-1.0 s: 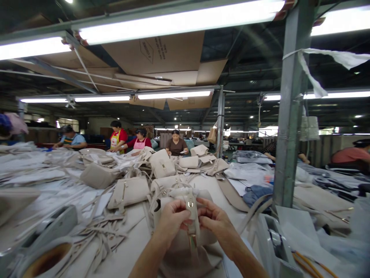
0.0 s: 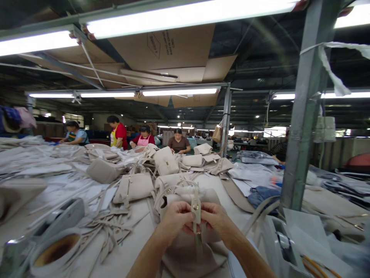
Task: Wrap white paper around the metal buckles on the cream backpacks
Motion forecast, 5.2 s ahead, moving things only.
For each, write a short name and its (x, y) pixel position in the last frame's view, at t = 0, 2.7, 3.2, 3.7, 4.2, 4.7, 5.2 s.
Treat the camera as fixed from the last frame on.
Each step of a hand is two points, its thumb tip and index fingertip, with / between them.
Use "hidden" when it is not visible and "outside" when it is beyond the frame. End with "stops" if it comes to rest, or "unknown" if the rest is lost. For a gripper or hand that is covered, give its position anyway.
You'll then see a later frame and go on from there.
cream backpack: (191, 236) (189, 220) (190, 231) (193, 231) (191, 235) (192, 226) (195, 231)
left hand: (196, 215)/(195, 214) (190, 219)/(187, 217) (189, 228)/(188, 218) (183, 217)/(188, 220) (182, 214)/(186, 216) (188, 216)/(191, 219) (187, 204)/(187, 210)
right hand: (196, 213)/(194, 217) (190, 219)/(188, 219) (190, 218)/(188, 216) (193, 219)/(191, 213) (196, 219)/(197, 211) (192, 214)/(193, 215) (187, 256)/(185, 254)

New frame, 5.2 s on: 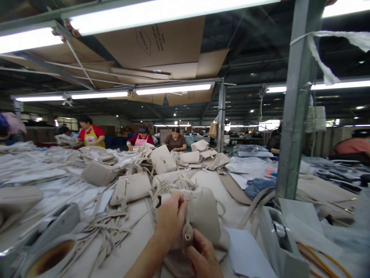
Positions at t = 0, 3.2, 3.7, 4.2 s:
cream backpack: (192, 228) (185, 222) (184, 219) (184, 224)
right hand: (184, 253)/(183, 251) (240, 234)/(243, 240) (243, 242)/(244, 247) (244, 234)/(240, 239)

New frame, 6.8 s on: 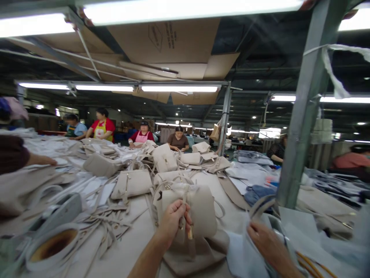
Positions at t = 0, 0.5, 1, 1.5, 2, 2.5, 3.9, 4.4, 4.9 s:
cream backpack: (190, 225) (188, 230) (191, 223) (192, 226) (188, 220) (189, 221) (184, 220) (182, 209) (187, 222)
white paper sheet: hidden (244, 265) (244, 235) (206, 223) (205, 255) (145, 264) (145, 264) (161, 265) (177, 266)
small tape roll: outside outside outside outside outside outside (244, 250) (245, 252) (247, 255)
left hand: (189, 205)/(189, 211) (188, 204)/(187, 211) (187, 205)/(187, 211) (195, 209)/(190, 217) (186, 205)/(186, 213) (182, 211)/(185, 216) (176, 206)/(179, 213) (175, 205)/(178, 215) (179, 205)/(179, 214)
right hand: (248, 233)/(251, 239) (244, 229)/(247, 238) (253, 218)/(252, 225) (197, 245)/(188, 228) (233, 243)/(225, 240) outside (240, 259)/(235, 240) unknown

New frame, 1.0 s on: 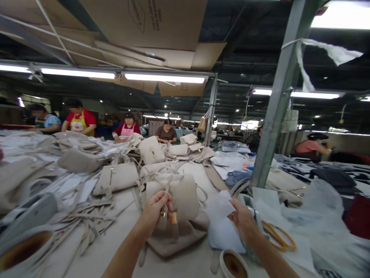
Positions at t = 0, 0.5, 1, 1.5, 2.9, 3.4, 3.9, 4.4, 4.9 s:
cream backpack: (173, 212) (173, 214) (170, 209) (172, 210) (168, 209) (165, 199) (169, 211) (171, 213) (171, 205)
white paper sheet: (221, 216) (188, 210) (185, 239) (126, 258) (126, 258) (143, 255) (159, 253) (164, 234) (166, 215)
small tape roll: (234, 265) (234, 265) (228, 263) (222, 261) (222, 228) (222, 230) (223, 232) (223, 232) hidden
left hand: (170, 195)/(170, 201) (177, 198)/(173, 206) (169, 196)/(169, 203) (166, 201)/(168, 206) (159, 197)/(162, 203) (158, 196)/(162, 205) (161, 197)/(162, 205) (167, 203)/(163, 209) (165, 199)/(162, 207)
right hand: (229, 201)/(228, 206) (180, 230)/(172, 217) (211, 224)/(205, 223) outside/(211, 273) (217, 236)/(214, 221) unknown

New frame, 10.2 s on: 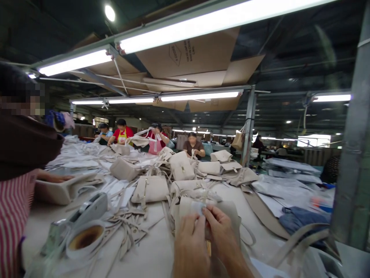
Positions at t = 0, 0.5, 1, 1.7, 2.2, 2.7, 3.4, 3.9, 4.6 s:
cream backpack: (208, 232) (210, 237) (213, 240) (209, 238) (208, 239) stops
white paper sheet: (199, 215) (201, 220) (206, 246) (206, 243) (206, 243) (204, 241) (202, 232) (203, 247) (203, 250)
piece of clear tape: hidden hidden hidden hidden outside (265, 270) (204, 218) stops
left hand: (197, 231)/(204, 218) (202, 217)/(203, 215) (210, 218)/(204, 217) (211, 220)/(208, 223) (210, 221)/(207, 222) (207, 220)/(208, 226) (207, 224)/(207, 224) (203, 222)/(197, 231) (205, 230)/(200, 235)
right hand: (202, 210)/(201, 216) (203, 213)/(203, 218) (208, 213)/(205, 218) outside outside (265, 275)/outside (207, 224)/(208, 231) (202, 221)/(204, 225) (204, 210)/(199, 210)

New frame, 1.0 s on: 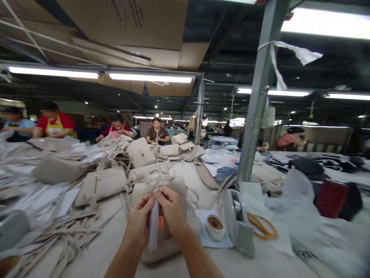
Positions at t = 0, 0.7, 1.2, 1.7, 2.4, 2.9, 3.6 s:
white paper sheet: (154, 222) (155, 220) (155, 219) (155, 217) (153, 211) (153, 223) (152, 227)
piece of clear tape: hidden hidden (243, 217) (199, 219) (155, 197) stops
left hand: (158, 197)/(155, 197) (159, 198)/(158, 201) (158, 199)/(158, 201) (157, 199)/(159, 203) (156, 203)/(158, 202) (152, 202)/(148, 212) (154, 209)/(150, 214)
right hand: (156, 192)/(154, 198) (247, 208)/(251, 221) (243, 215)/(251, 222) (198, 222)/(202, 231) (157, 202)/(158, 208) (153, 201)/(155, 204) (153, 192)/(151, 193)

